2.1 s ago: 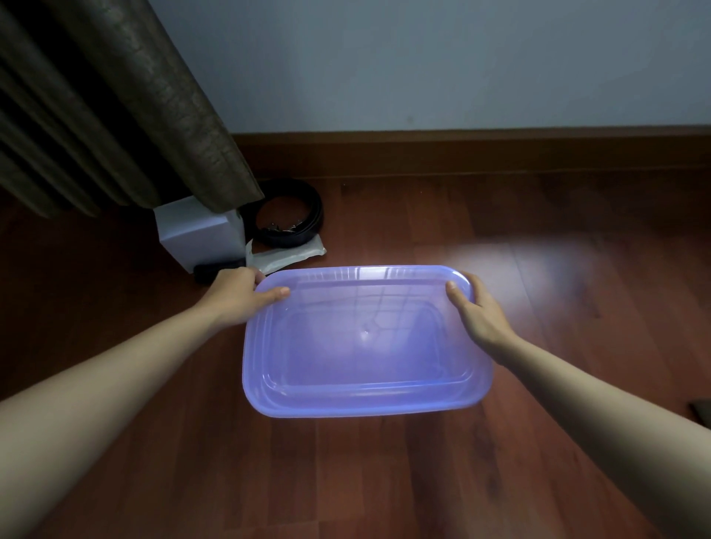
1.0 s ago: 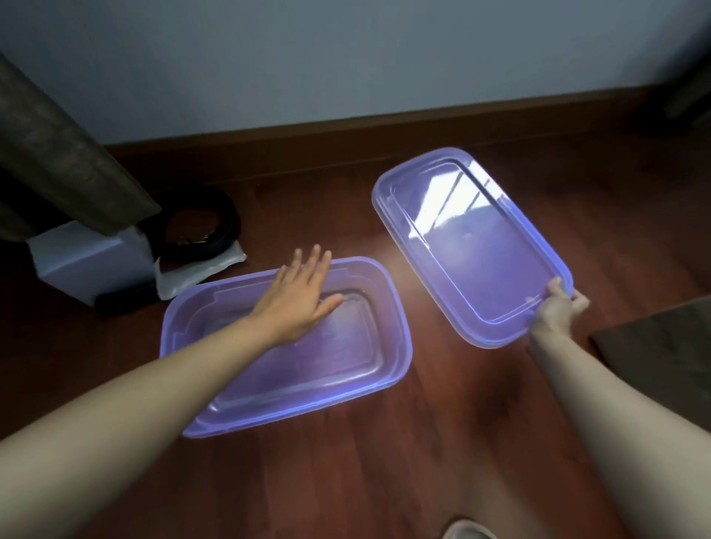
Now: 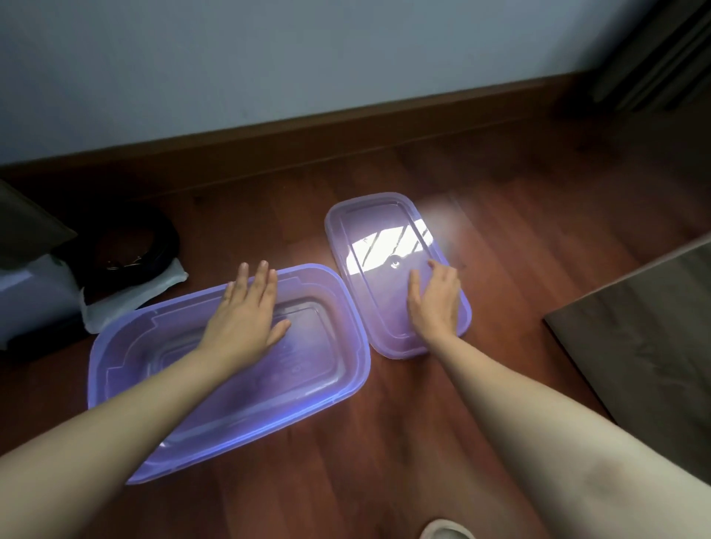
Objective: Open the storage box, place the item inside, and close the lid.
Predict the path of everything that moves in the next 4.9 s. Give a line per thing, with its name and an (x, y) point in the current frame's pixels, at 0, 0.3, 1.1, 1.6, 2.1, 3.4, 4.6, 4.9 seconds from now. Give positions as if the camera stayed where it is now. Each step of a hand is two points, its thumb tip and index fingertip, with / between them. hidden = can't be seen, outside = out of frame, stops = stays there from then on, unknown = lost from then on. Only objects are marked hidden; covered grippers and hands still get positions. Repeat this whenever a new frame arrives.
purple plastic storage box: (230, 370) (244, 363) (246, 364) (244, 365) (249, 361) (238, 362) stops
small white cardboard box: (33, 298) (33, 298) (31, 295) outside (209, 346) (168, 362) stops
coiled black belt: (124, 247) (124, 247) (124, 247) (124, 247) (124, 247) (124, 247) (204, 204) (294, 316)
left hand: (289, 313)/(270, 265) (235, 273)/(223, 253) (12, 333)/outside outside (185, 390)/(190, 325) (172, 286)/(166, 260) (219, 260)/(205, 220) (276, 360)/(290, 335)
right hand: (415, 266)/(433, 262) (333, 321)/(334, 270) (349, 324)/(336, 275) (352, 327)/(321, 274) (348, 318)/(341, 270) (351, 316)/(342, 271) (342, 286)/(339, 272) (346, 281)/(339, 271)

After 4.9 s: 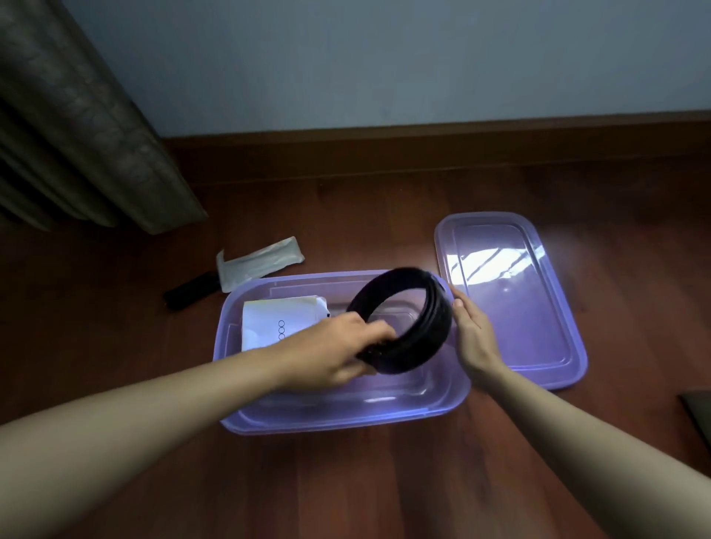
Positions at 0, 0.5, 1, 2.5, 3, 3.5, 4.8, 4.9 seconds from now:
coiled black belt: (400, 320) (390, 340) (389, 347) stops
silver and white foil packet: (260, 263) (260, 263) (273, 257) (383, 303) (382, 311) stops
small black oblong case: (191, 290) (191, 290) (191, 290) (191, 290) (191, 290) (204, 282) (313, 412) (313, 412)
left hand: (375, 360)/(393, 339) (377, 383)/(387, 357) (259, 264)/(264, 248) (369, 317)/(380, 311) (291, 230)/(293, 228) (212, 289)/(201, 276) (318, 373)/(328, 343) (315, 374)/(325, 338)

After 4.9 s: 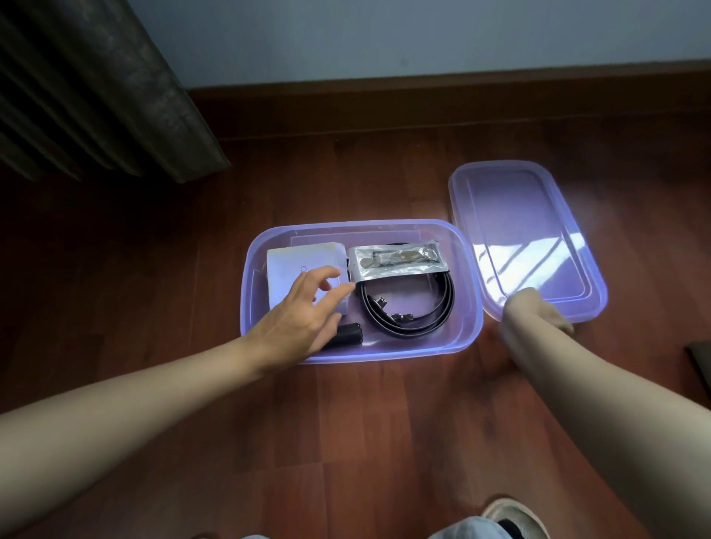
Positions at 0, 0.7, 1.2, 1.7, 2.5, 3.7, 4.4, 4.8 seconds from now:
purple plastic lid: (527, 239) (421, 156) (362, 270) (361, 286) (360, 286) outside outside outside
purple plastic storage box: (362, 293) (362, 293) (362, 293) (362, 293) (361, 296) outside outside outside
left hand: (335, 313)/(344, 280) (268, 204)/(303, 215) (264, 244)/(253, 236) (258, 271)/(249, 248) (253, 241)/(271, 264) outside outside outside
right hand: (537, 303)/(552, 327) (499, 235)/(499, 217) (457, 250)/(466, 241) (455, 263)/(466, 244) (461, 228)/(460, 242) (57, 215)/(129, 243) outside/(50, 257) (0, 246)/(25, 240)

